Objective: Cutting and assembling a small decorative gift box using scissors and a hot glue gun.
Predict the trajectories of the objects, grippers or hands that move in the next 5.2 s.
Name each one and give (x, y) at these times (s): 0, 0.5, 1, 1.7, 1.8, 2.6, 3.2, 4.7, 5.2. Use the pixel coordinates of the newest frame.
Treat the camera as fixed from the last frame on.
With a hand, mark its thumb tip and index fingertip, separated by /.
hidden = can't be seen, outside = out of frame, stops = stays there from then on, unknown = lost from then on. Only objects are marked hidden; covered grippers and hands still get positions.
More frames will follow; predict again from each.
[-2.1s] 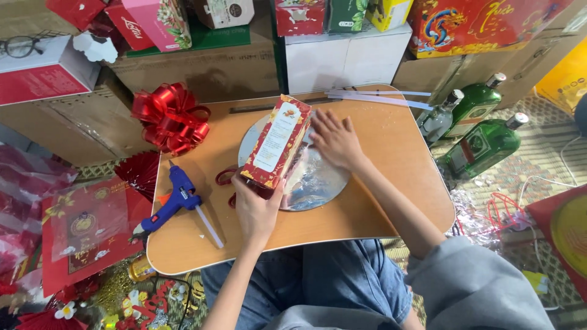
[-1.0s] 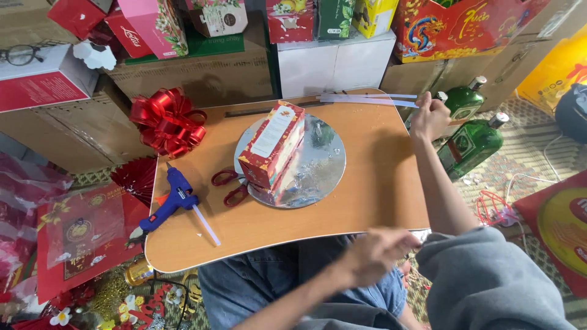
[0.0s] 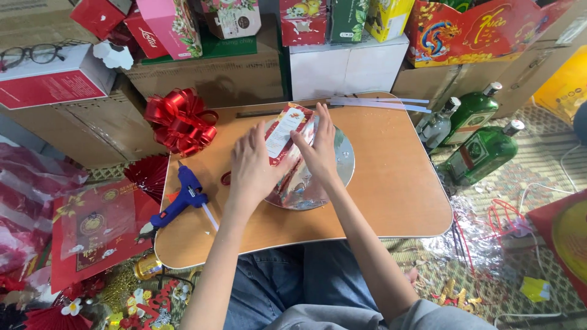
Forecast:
red floral gift box: (284, 140) (292, 155) (314, 152) (301, 152) (301, 152) (302, 184) (308, 190) (306, 176) (319, 174)
left hand: (292, 156)/(264, 122) (288, 184)/(276, 140) (312, 180)/(288, 145) (289, 163)/(292, 135) (289, 163)/(291, 135) (270, 146)/(284, 131) (273, 156)/(274, 168) (283, 162)/(284, 163) (290, 164)/(283, 168)
right hand: (294, 132)/(319, 104) (327, 143)/(329, 126) (321, 150)/(301, 157) (287, 153)/(280, 157) (287, 154)/(279, 158) (316, 155)/(313, 135) (330, 153)/(321, 144) (311, 159)/(323, 150) (340, 150)/(344, 146)

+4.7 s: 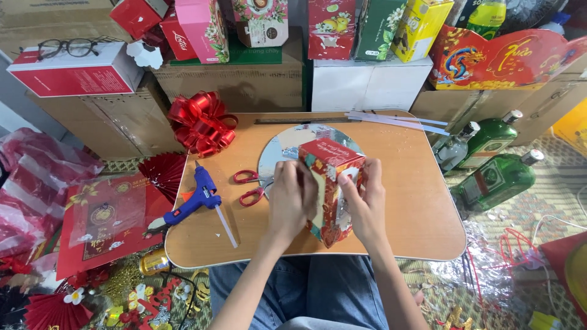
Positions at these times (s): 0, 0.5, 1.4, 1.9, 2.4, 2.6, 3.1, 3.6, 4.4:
red floral gift box: (331, 188) (344, 187) (340, 190) (339, 188) (330, 188) (329, 192) (325, 189) (328, 190) (333, 192)
left hand: (308, 172)/(308, 174) (315, 175)/(308, 178) (333, 175)/(314, 139) (329, 177)/(314, 144) (331, 179)/(309, 138) (338, 186)/(319, 138) (335, 185)/(325, 151) (338, 186)/(328, 151) (342, 190)/(336, 157)
right hand: (338, 172)/(349, 164) (366, 166)/(369, 163) (360, 175)/(361, 161) (344, 177)/(356, 164) (329, 180)/(348, 168) (334, 182)/(342, 152) (330, 175)/(347, 167) (334, 173)/(351, 173) (344, 173)/(360, 194)

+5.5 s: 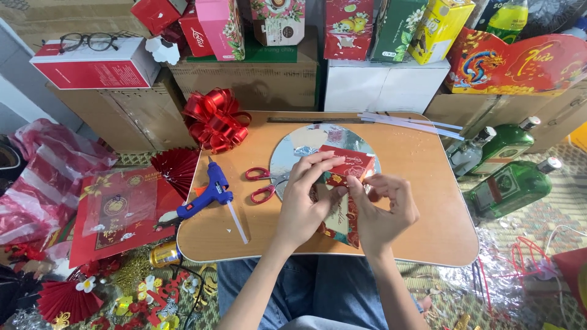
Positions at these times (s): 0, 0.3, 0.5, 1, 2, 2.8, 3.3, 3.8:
red floral gift box: (343, 193) (337, 191) (337, 193) (336, 193) (329, 187) (330, 188) stops
left hand: (348, 189)/(345, 160) (333, 187)/(339, 156) (344, 185)/(338, 160) (346, 182)/(339, 161) (324, 175)/(325, 149) (328, 174)/(326, 150) stops
right hand: (348, 172)/(370, 186) (331, 173)/(365, 171) (339, 156)/(363, 170) (333, 150)/(364, 173) (322, 164)/(345, 166) (327, 164)/(349, 187) (325, 165)/(343, 162) (330, 172)/(357, 179)

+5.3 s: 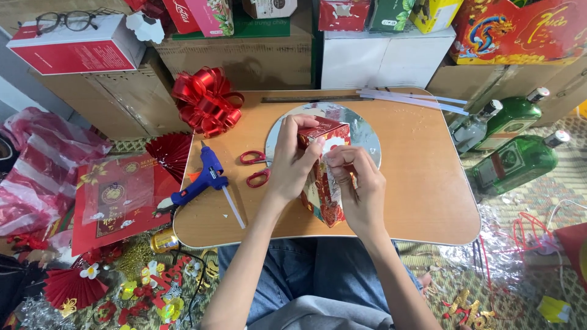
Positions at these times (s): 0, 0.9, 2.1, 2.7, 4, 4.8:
red floral gift box: (324, 172) (323, 168) (336, 188) (336, 189) (333, 197) (331, 197)
red-handled scissors: (266, 165) (266, 165) (273, 167) (234, 167) (241, 173) (247, 183)
left hand: (324, 136)/(317, 126) (306, 130)/(314, 115) (254, 180)/(256, 166) (215, 190)/(212, 169) (214, 176)/(205, 174) (218, 192)/(219, 173)
right hand: (335, 161)/(332, 165) (331, 144)/(336, 128) (322, 148)/(318, 151) (315, 156)/(313, 156) (305, 174)/(305, 179) (304, 173)/(304, 180)

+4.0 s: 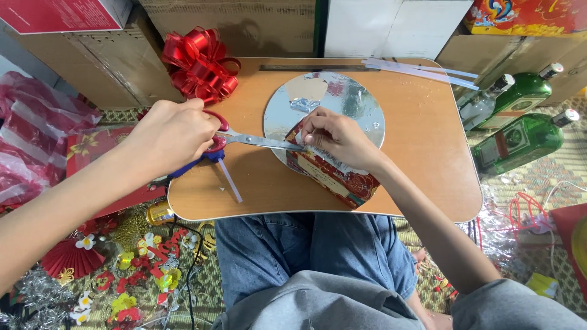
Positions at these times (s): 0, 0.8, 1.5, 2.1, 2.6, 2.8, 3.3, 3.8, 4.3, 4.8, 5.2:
red floral gift box: (333, 164) (332, 164) (332, 161) (331, 160) (334, 157) (334, 157) (334, 157) (334, 156) (334, 159) (336, 154) (353, 127)
red-handled scissors: (237, 138) (243, 148) (247, 169) (261, 177) (258, 166) (248, 160) (259, 157) (252, 154) (254, 161) (253, 161) (243, 158)
left hand: (208, 139)/(198, 137) (213, 157)/(213, 136) (221, 185)/(212, 180) (243, 197)/(231, 200) (245, 191)/(233, 187) (241, 181)/(223, 188) (253, 177)/(230, 177) (244, 175)/(228, 169) (247, 180)/(232, 173) (244, 181)/(228, 173) (235, 180)/(222, 173)
right hand: (305, 138)/(304, 144) (304, 137)/(304, 145) (307, 129)/(305, 136) (306, 127)/(305, 132) (393, 82)/(387, 79) (487, 87)/(486, 83) (406, 123)/(408, 113) (307, 155)/(315, 103) (307, 156)/(315, 116) (306, 151)/(315, 111) (308, 161)/(310, 118)

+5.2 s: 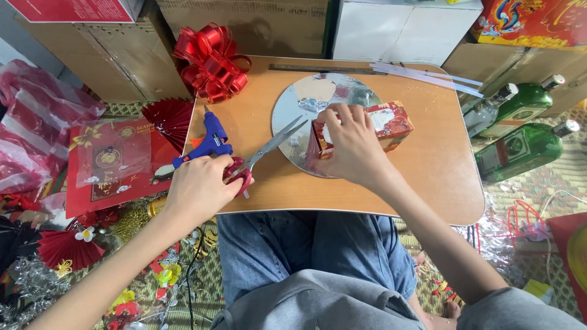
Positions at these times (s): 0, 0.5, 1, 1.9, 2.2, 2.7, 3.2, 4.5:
red floral gift box: (363, 131) (367, 131) (366, 130) (374, 149) (378, 152) (380, 155) stops
red-handled scissors: (255, 158) (255, 166) (257, 167) (283, 135) (287, 106) (277, 100) (272, 94) (272, 94)
left hand: (246, 179)/(232, 172) (247, 187)/(234, 178) (251, 187)/(234, 179) (269, 151)/(262, 140) (277, 121)/(267, 104) (263, 114)/(252, 106) (282, 113)/(278, 113) (366, 160)/(347, 134)
right hand: (317, 162)/(321, 120) (319, 149)/(325, 128) (313, 143)/(321, 126) (344, 176)/(358, 166) (349, 186)/(357, 186) (348, 190)/(348, 186) (429, 129)/(424, 120) (406, 123)/(409, 123)

